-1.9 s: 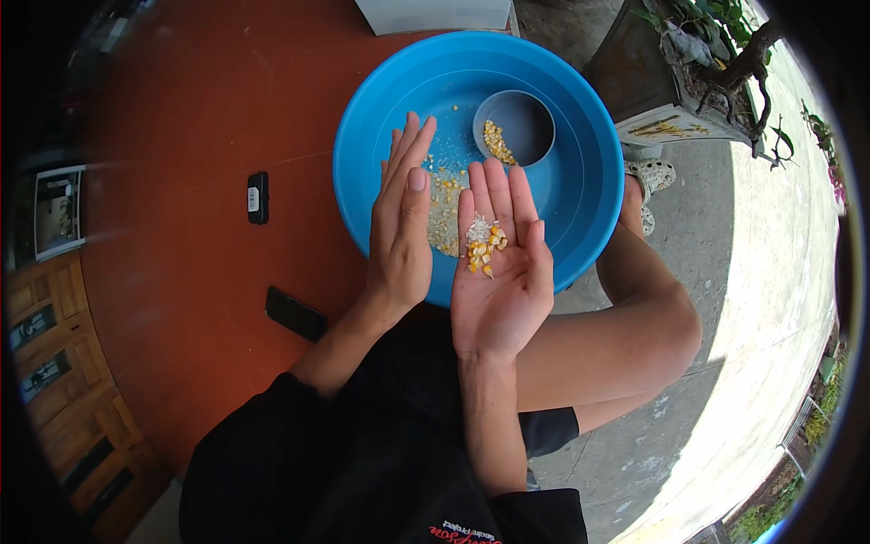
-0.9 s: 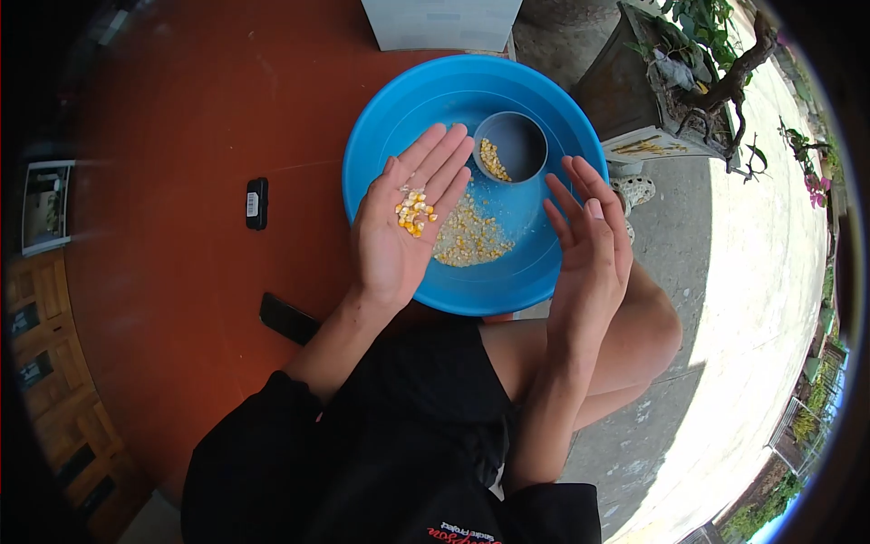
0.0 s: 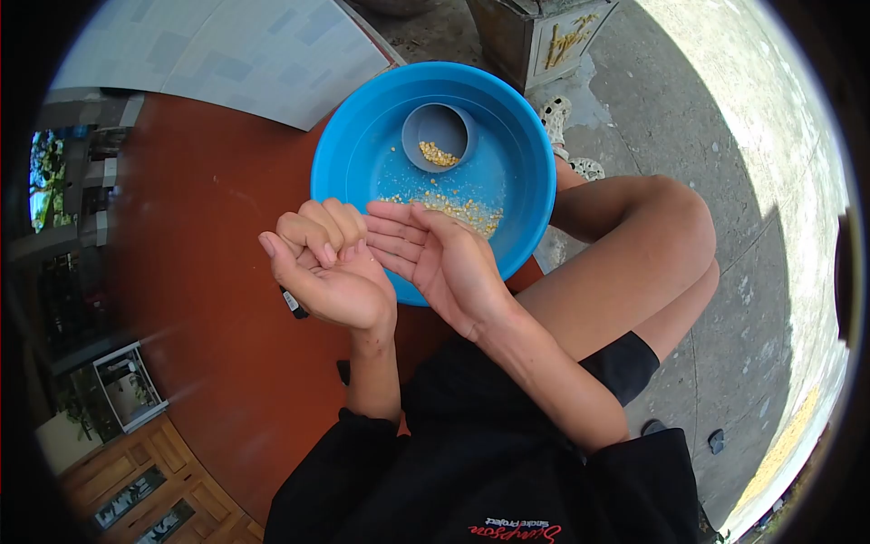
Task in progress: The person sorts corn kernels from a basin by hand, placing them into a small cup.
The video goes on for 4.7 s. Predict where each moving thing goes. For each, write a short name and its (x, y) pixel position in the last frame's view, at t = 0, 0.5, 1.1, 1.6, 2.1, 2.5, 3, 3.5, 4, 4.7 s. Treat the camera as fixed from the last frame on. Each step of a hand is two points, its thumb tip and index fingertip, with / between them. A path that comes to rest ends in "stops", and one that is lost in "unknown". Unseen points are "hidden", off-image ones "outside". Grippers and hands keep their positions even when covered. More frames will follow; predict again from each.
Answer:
handful of corn kernels and rice: (398, 238) (430, 232) (428, 240) (432, 237) (419, 206) (405, 222) (379, 216) (399, 219) stops
left hand: (256, 236)/(322, 260) (248, 254)/(314, 272) (258, 254)/(331, 273) (315, 224)/(347, 214) (376, 198)/(417, 157) (382, 201)/(392, 177) (341, 203)/(367, 158) (351, 201)/(393, 151) (353, 198)/(391, 152) (368, 203)/(392, 170)
right hand: (422, 200)/(374, 209) (436, 206)/(396, 209) (439, 210)/(397, 211) (446, 206)/(403, 206) (418, 172)/(375, 182) (355, 182)/(349, 191) (378, 200)/(345, 194) (408, 228)/(393, 213) (401, 207)/(390, 200) (422, 126)/(416, 119)

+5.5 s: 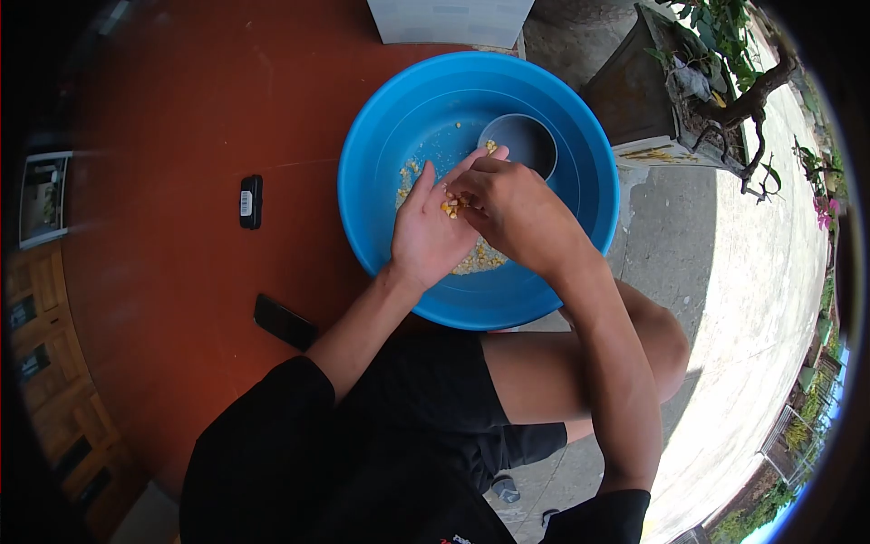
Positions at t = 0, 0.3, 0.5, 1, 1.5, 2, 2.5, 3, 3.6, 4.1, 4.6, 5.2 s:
right hand: (475, 208)/(461, 189) (471, 202)/(462, 187) (477, 197)/(470, 187) (548, 149)/(538, 138) (526, 167)/(510, 147) (474, 208)/(464, 193) (467, 209)/(466, 201) (512, 168)/(512, 161) (467, 198)/(462, 188) (515, 159)/(512, 153) (456, 221)/(454, 202) (478, 198)/(471, 182)

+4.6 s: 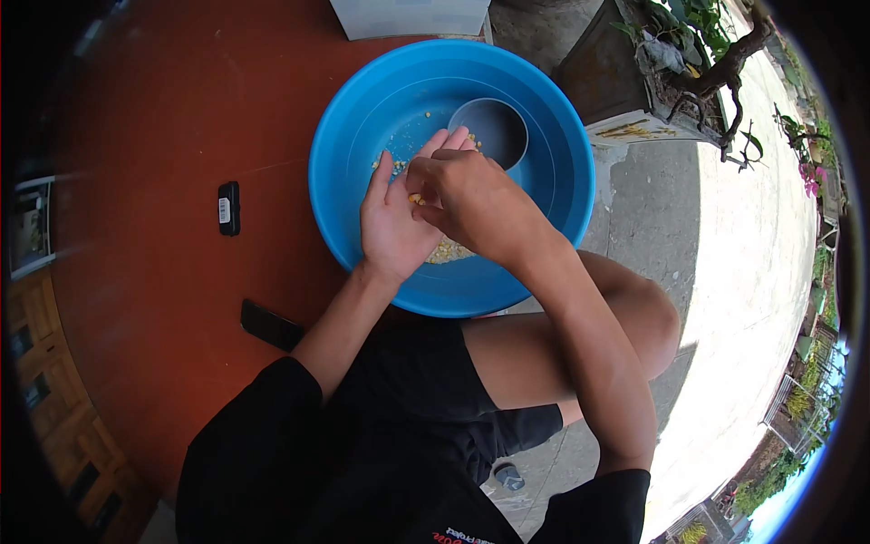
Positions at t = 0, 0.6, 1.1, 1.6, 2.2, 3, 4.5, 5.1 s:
left hand: (384, 149)/(448, 133) (393, 159)/(439, 145) (404, 151)/(459, 131) (428, 163)/(457, 161) (451, 245)/(442, 208) (466, 218)/(451, 234) (424, 151)/(476, 163) (414, 144)/(462, 147)
right hand: (426, 209)/(423, 190) (445, 184)/(438, 168) (458, 194)/(454, 178) (480, 140)/(479, 134) (510, 169)/(512, 150) (489, 151)/(496, 117) (489, 171)/(484, 163) (467, 155)/(452, 144)

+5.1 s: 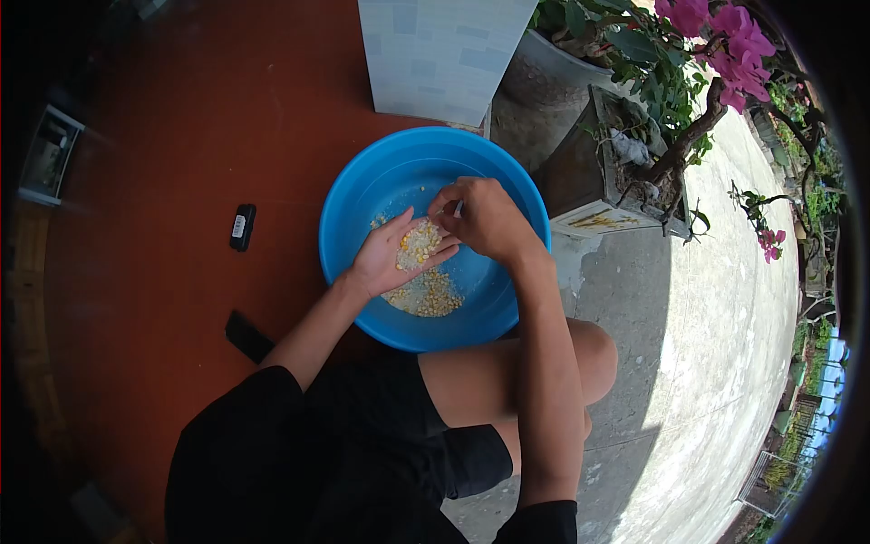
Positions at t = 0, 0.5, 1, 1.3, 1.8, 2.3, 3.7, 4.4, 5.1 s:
left hand: (409, 206)/(446, 216) (406, 204)/(433, 210) (401, 207)/(430, 211) (403, 205)/(431, 208) (399, 205)/(420, 204) (398, 210)/(419, 206) (396, 205)/(419, 209) (400, 197)/(450, 206) (393, 199)/(427, 212)
right hand: (446, 219)/(437, 210) (434, 225)/(431, 216) (434, 225)/(428, 217) (442, 223)/(436, 216) (423, 236)/(414, 223) (427, 239)/(411, 223) (418, 237)/(410, 229) (487, 205)/(478, 195) (430, 231)/(427, 228)

